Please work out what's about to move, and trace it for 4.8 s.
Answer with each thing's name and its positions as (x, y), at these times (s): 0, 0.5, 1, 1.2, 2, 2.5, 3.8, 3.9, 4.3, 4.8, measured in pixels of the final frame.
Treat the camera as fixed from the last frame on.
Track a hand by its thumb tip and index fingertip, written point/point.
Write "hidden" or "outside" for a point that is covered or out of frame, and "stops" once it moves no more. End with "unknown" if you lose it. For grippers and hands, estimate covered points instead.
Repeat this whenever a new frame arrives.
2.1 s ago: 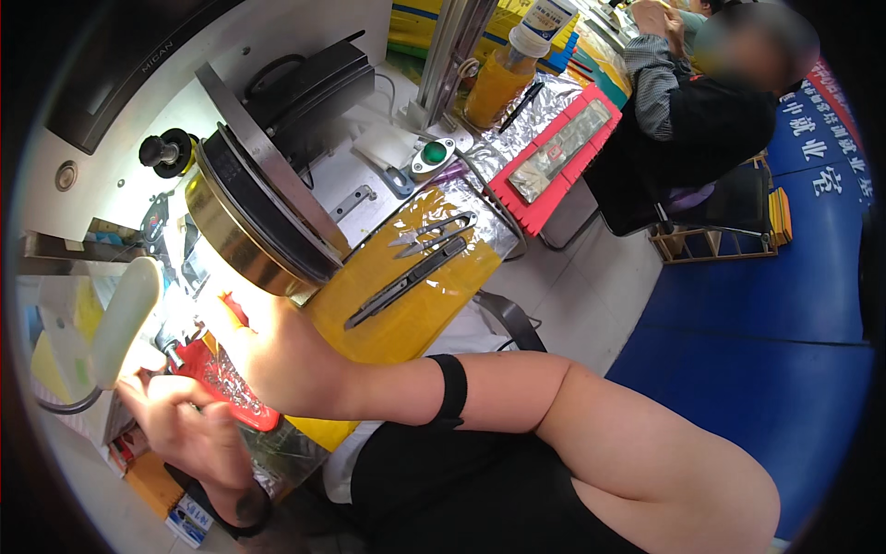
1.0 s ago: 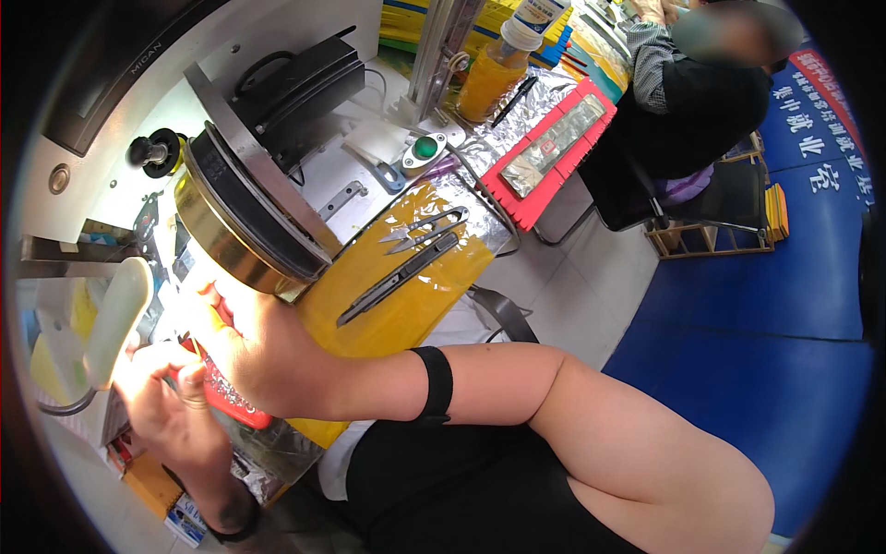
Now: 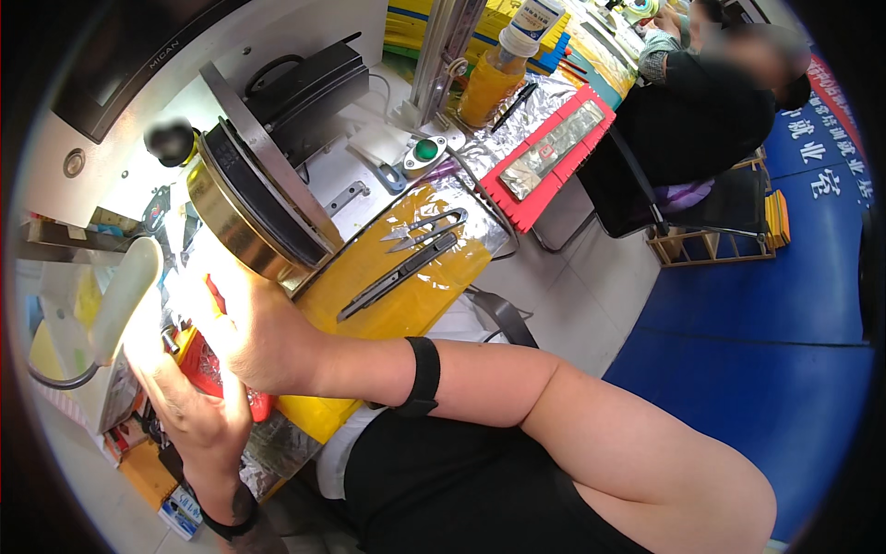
left hand: (205, 354)/(152, 301) (236, 344)/(168, 298) (210, 364)/(131, 340) (208, 369)/(208, 344) (247, 359)/(250, 354) (249, 352)/(255, 352) (239, 356)/(246, 354) (241, 352)/(247, 351) (242, 350)/(248, 348) (240, 369)/(239, 368)
right hand: (192, 293)/(190, 284) (193, 311)/(188, 291) (215, 300)/(210, 294) (253, 343)/(254, 343) (329, 365)/(307, 356) (303, 335)/(279, 320) (385, 296)/(357, 275) (430, 225)/(413, 178) (458, 182)/(437, 140) (438, 227)/(433, 211)

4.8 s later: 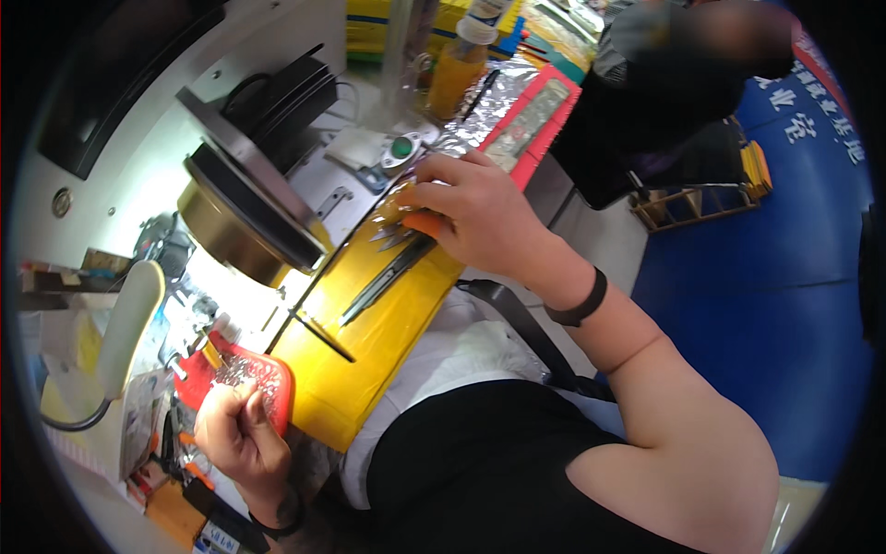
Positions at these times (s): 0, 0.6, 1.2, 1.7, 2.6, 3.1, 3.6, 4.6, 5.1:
black thread snips: (396, 234) (413, 195) (409, 194) (411, 196) (415, 200) (414, 198) (415, 197) (345, 355) (243, 387)
left hand: (247, 393)/(246, 393) (162, 381)/(170, 394) (179, 403)/(172, 387) (194, 365)/(174, 337) (138, 250)/(140, 229) (146, 265)/(147, 244) (147, 283)/(148, 265) (145, 396)/(152, 395) (113, 428)/(109, 394)
right hand: (419, 222)/(412, 207) (406, 213)/(412, 199) (417, 198)/(428, 191) (408, 209)/(415, 200) (397, 209)/(411, 198) (397, 208)/(411, 197) (399, 207)/(411, 199) (348, 360)/(332, 347) (217, 346)/(219, 388)

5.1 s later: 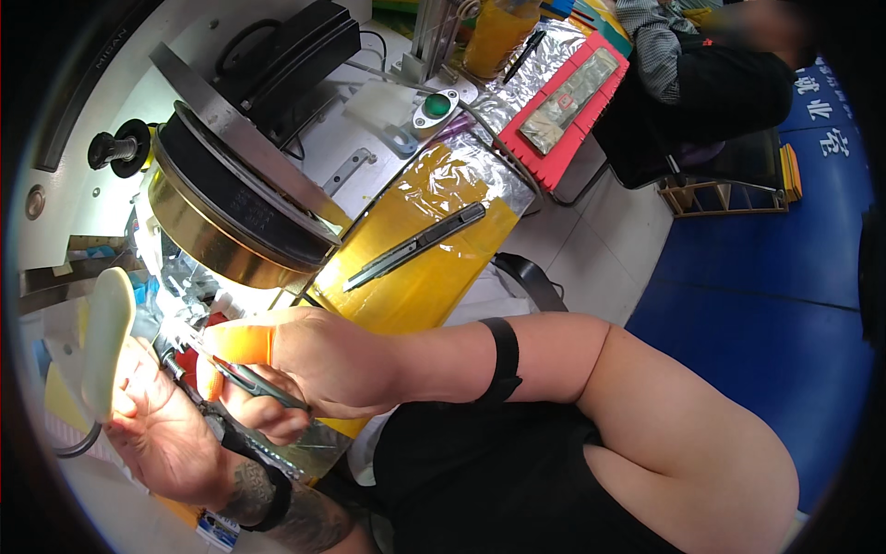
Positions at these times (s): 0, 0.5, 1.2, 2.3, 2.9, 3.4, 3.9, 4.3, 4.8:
black thread snips: (249, 378) (247, 355) (382, 276) (455, 188) stops
left hand: (111, 425)/(104, 389) (113, 423)/(126, 399) (61, 372)/(59, 351) (205, 336)/(156, 302) (162, 262)/(126, 200) (196, 354)/(178, 342) (212, 367)/(205, 369) (201, 356)/(193, 354) (242, 335)/(227, 332)
right hand: (219, 331)/(222, 379) (211, 325)/(224, 361) (386, 295)/(376, 265) (197, 307)/(201, 314) (186, 308)/(182, 294) (221, 344)/(228, 341) (222, 341)/(237, 344) (439, 182)/(437, 155) (754, 9)/outside

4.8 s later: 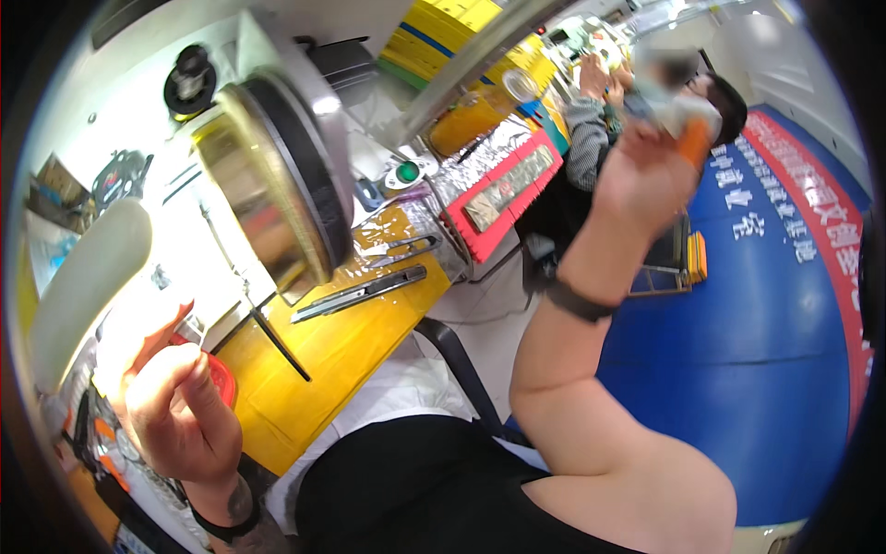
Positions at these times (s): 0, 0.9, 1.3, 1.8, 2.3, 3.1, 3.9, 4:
black utility knife: (360, 294) (360, 294) (360, 294) (360, 294) (360, 294) (380, 303) (383, 363) (380, 365)
white glue bottle: (674, 114) (286, 202) (263, 242) (594, 137) (530, 68) stops
left hand: (189, 358)/(176, 351) (187, 370)/(181, 365) (184, 370)/(176, 360) (171, 371)/(167, 360) (157, 357)/(152, 345) (167, 351)/(152, 337) (177, 361)/(170, 346) (178, 361)/(170, 346)
right hand: (684, 122)/(671, 96) (240, 292)/(273, 146) (225, 323)/(232, 211) (638, 136)/(620, 98) (522, 88)/(544, 84) (367, 325)/(361, 297) (327, 385)/(336, 340) (329, 389)/(334, 343)

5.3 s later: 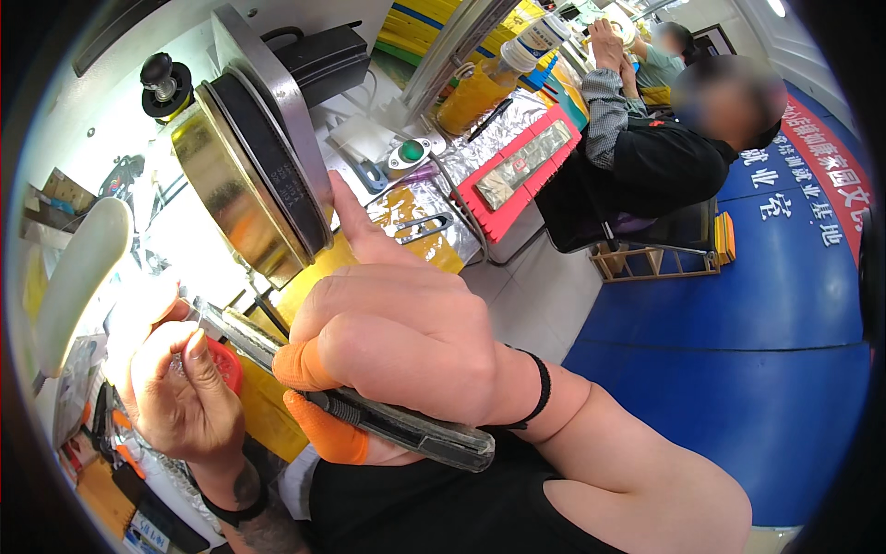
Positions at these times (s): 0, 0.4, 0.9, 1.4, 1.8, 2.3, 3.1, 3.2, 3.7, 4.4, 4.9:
black utility knife: (332, 396) (339, 399) (430, 306) (471, 245) stops
left hand: (187, 337)/(183, 322) (190, 336)/(183, 323) (192, 336)/(182, 328) (168, 335)/(170, 334) (169, 334)/(170, 330) (184, 337)/(179, 321) (201, 328)/(202, 320) (192, 330)/(204, 320) (186, 336)/(200, 345) (181, 337)/(176, 333) (178, 260)/(170, 270)
right hand: (331, 406)/(326, 368) (329, 391)/(328, 368) (440, 324)/(435, 296) (434, 242)/(465, 207) (247, 324)/(268, 306) (250, 330)/(258, 304) (264, 322)/(267, 296) (263, 333)/(271, 308) (262, 345)/(258, 318) (250, 330)/(241, 300) (312, 135)/(314, 119)

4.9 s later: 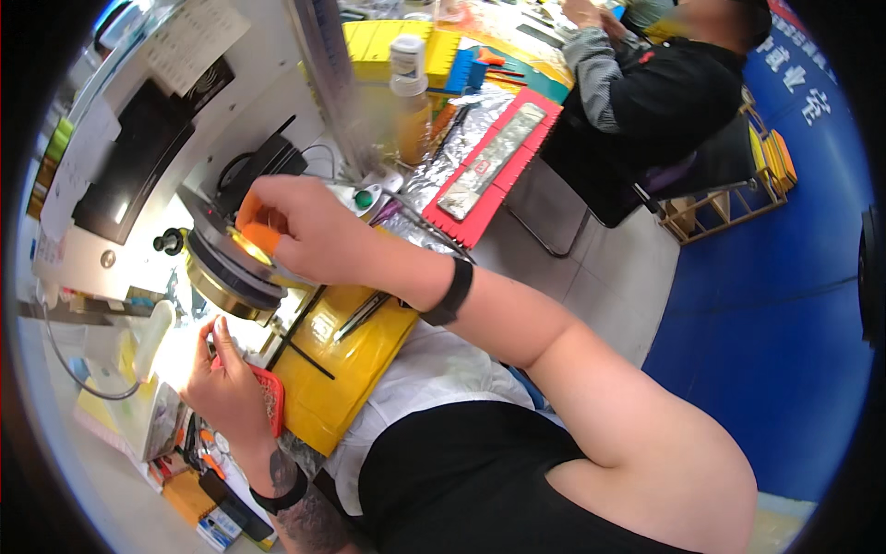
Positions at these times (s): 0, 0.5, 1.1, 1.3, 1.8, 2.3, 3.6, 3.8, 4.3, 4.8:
left hand: (215, 329)/(216, 335) (215, 318)/(211, 292) (349, 350)/(308, 314) (404, 245)/(385, 170) (388, 207)/(364, 151) (420, 199)/(402, 140) outside unknown
right hand: (249, 241)/(247, 230) (247, 274)/(236, 270) (423, 204)/(422, 201) (548, 159)/(535, 151) (528, 160)/(522, 161) outside unknown

